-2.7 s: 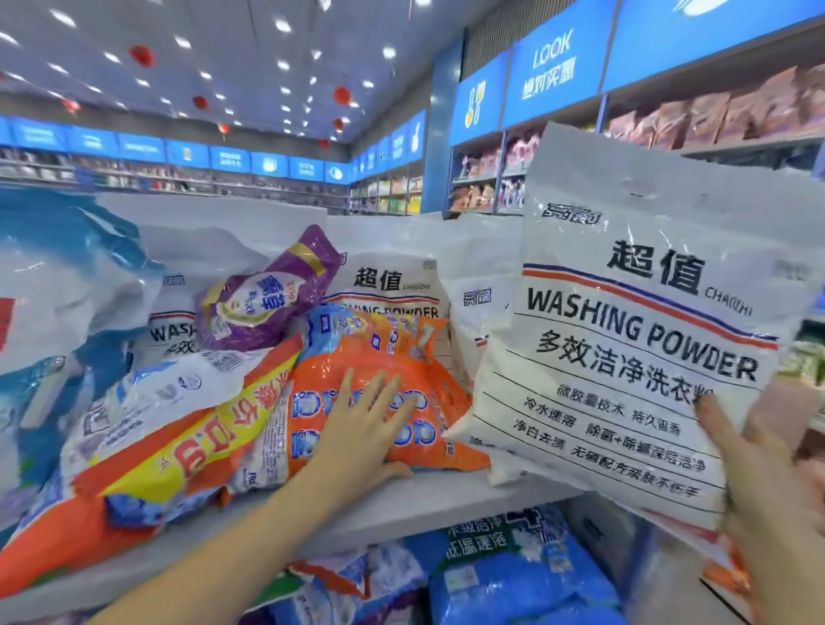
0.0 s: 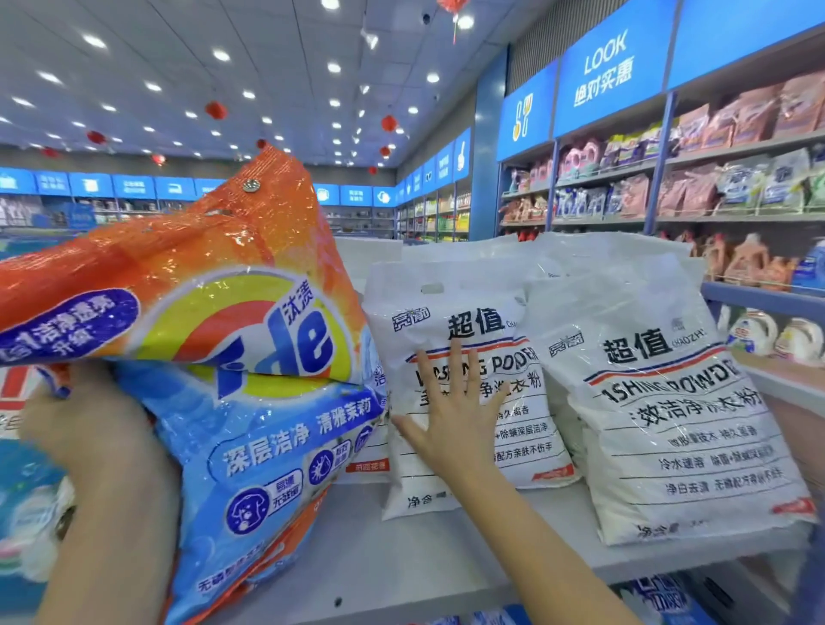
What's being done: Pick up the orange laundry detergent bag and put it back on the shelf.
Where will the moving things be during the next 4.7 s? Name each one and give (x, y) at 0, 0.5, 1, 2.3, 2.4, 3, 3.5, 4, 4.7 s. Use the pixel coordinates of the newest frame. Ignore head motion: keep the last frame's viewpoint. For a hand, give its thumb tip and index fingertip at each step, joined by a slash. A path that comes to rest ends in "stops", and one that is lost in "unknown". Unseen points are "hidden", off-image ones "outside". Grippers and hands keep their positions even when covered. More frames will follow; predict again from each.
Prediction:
large orange and blue Tide bag: hidden hidden (290, 387) (240, 392) (202, 401) hidden hidden hidden hidden
right hand: (391, 406)/(425, 344) (410, 349)/(416, 320) (367, 248)/(366, 281) (381, 159)/(367, 161) (326, 111)/(318, 141) unknown

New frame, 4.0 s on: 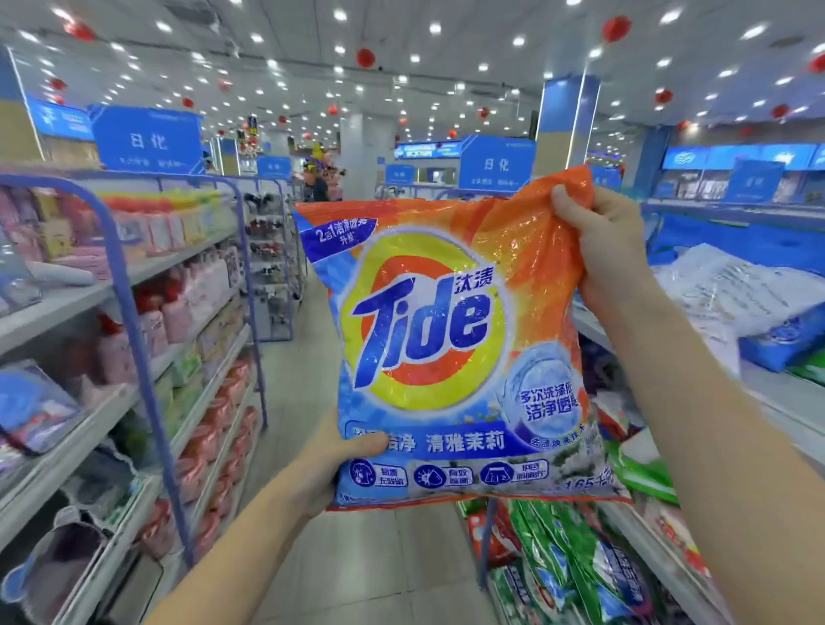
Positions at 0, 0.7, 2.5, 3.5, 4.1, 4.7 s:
large orange and blue Tide bag: (458, 348) (367, 269) (494, 224) (521, 232) (518, 231) (495, 220)
left hand: (396, 460)/(402, 404) (354, 303)/(350, 290) (481, 219)/(489, 225) (510, 225)/(515, 233) (510, 226)/(514, 234) (491, 212)/(490, 208)
right hand: (547, 191)/(542, 203) (419, 278)/(415, 279) (490, 221)/(509, 229) (533, 225)/(527, 235) (523, 226)/(532, 216) (484, 230)/(482, 223)

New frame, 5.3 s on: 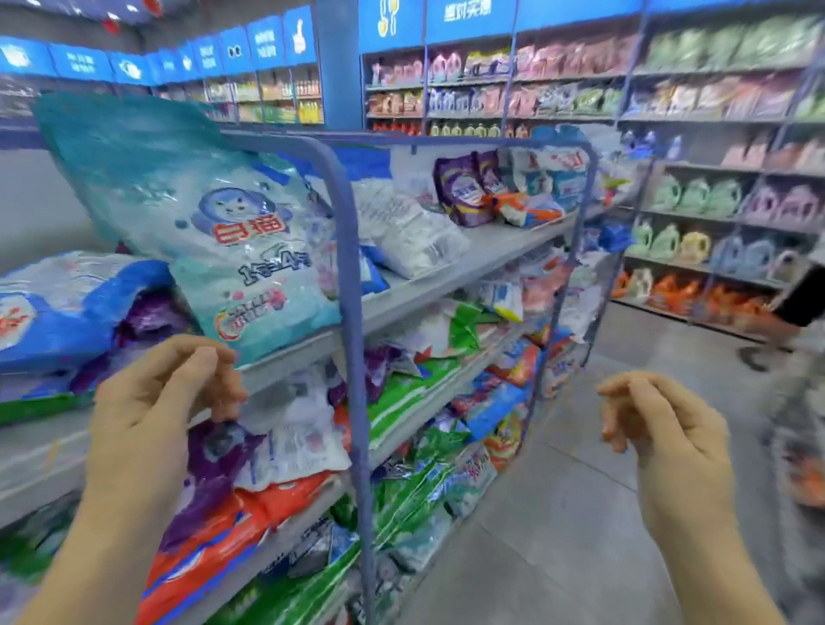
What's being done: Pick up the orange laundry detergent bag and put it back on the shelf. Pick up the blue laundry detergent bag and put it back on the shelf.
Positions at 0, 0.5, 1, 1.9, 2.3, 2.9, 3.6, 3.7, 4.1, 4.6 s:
white washing powder bag: (404, 229) (404, 229) (404, 229) (445, 170) (487, 170) (550, 170) (661, 215) (682, 211) (745, 224) (725, 207)
left hand: (206, 349)/(241, 360) (400, 277)/(430, 283) (365, 243)/(381, 240) (401, 229)/(396, 213) unknown
right hand: (629, 376)/(593, 389) (608, 264)/(597, 278) (435, 207)/(435, 198) (444, 132)/(458, 157) unknown

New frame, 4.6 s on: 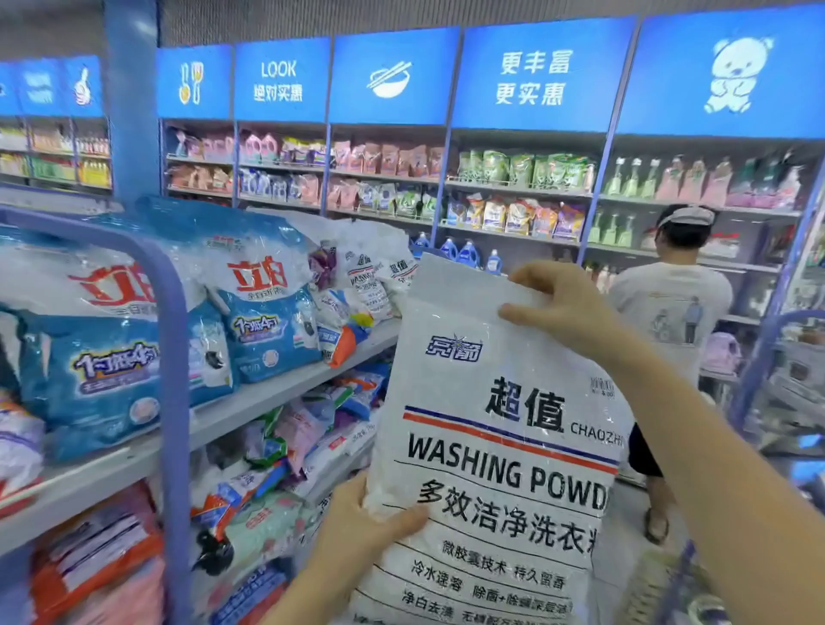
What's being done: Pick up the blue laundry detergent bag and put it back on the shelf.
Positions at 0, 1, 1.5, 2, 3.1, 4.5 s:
white washing powder bag: (503, 457) (420, 275) (389, 274) (390, 275) (402, 274) (401, 276)
purple lavender detergent bag: (322, 267) (322, 267) (322, 267) (322, 267) (322, 267) (329, 232)
left hand: (434, 521)/(411, 480) (404, 294)/(399, 292) (374, 292)/(368, 285) (367, 289)/(357, 291) (385, 315)/(385, 319) (335, 308)/(333, 305)
right hand: (493, 311)/(505, 294) (444, 285)/(433, 284) (405, 286)/(394, 284) (404, 287)/(396, 279) (397, 292)/(379, 278) (339, 195)/(335, 193)

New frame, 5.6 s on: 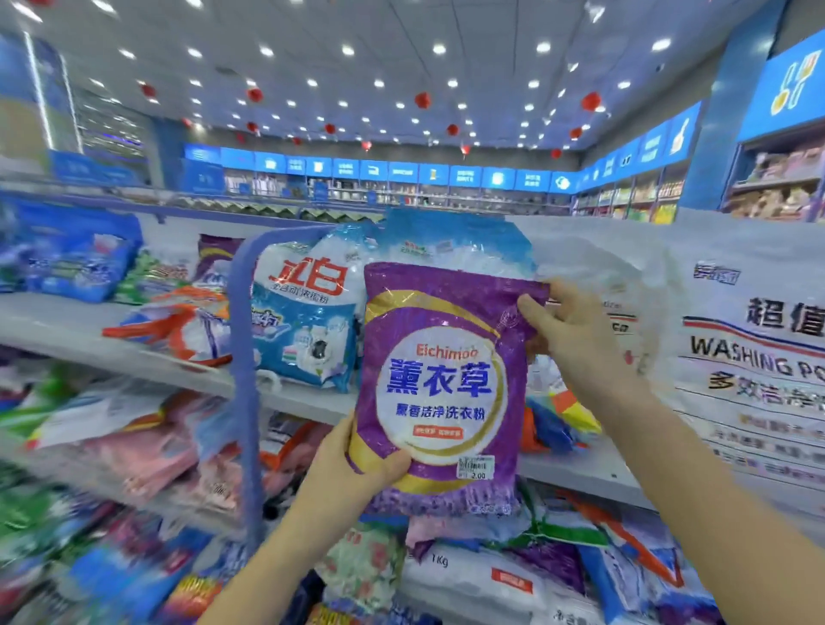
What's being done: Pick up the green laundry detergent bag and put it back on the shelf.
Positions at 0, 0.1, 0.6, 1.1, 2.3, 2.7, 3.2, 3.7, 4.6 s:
purple lavender detergent bag: (442, 387) (391, 403) (33, 405) outside (181, 217) (212, 217) (212, 264) (259, 299) (106, 262)
small orange Tide bag: (181, 325) (181, 325) (181, 325) (181, 325) (168, 315) (128, 297) (25, 253) (72, 289) (20, 249)
left hand: (419, 457)/(396, 410) (363, 470)/(343, 425) outside outside (185, 296)/(186, 315) (169, 276)/(152, 279) (87, 241)/(80, 246) (103, 267)/(111, 272) (110, 224)/(110, 227)
right hand: (516, 297)/(508, 293) (467, 306)/(459, 302) (170, 299)/(153, 315) (4, 305)/outside (203, 241)/(225, 232) (226, 241)/(244, 235) (220, 282)/(252, 273) (270, 315)/(298, 303) (17, 220)/(69, 212)

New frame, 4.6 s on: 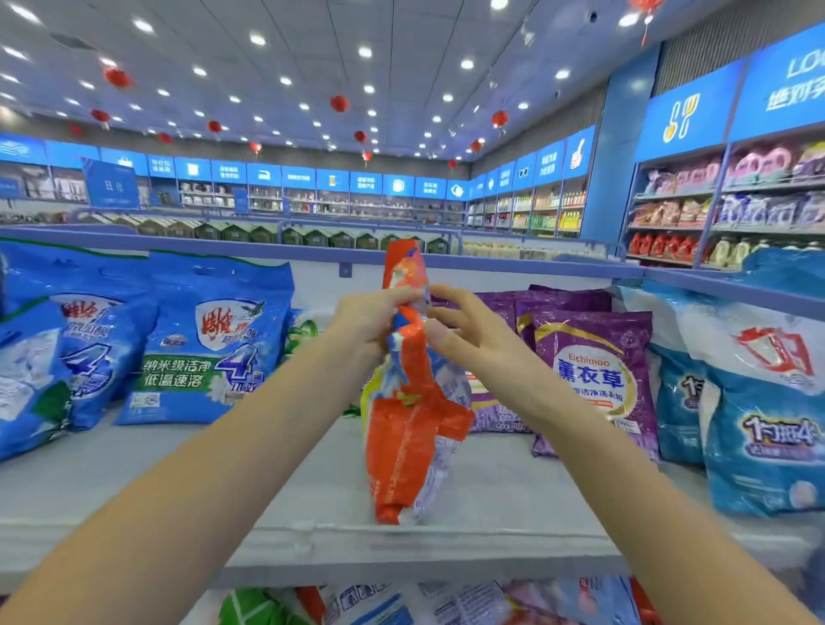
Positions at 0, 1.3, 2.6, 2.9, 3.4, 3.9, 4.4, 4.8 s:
small orange Tide bag: (410, 387) (456, 355) (426, 378) (422, 372) (420, 372) (420, 371) (386, 303) (194, 448)
left hand: (427, 298)/(429, 305) (388, 300)/(375, 302) (303, 276)/(321, 313) (288, 269)/(296, 309) (305, 265)/(323, 297) (356, 422)/(370, 384) (296, 327)/(302, 325) outside
right hand: (420, 326)/(415, 287) (539, 307)/(524, 299) (488, 492)/(465, 439) (493, 466)/(477, 419) (514, 264)/(508, 274) (512, 252)/(504, 273) (508, 137)/(507, 166) (338, 189)/(339, 230)

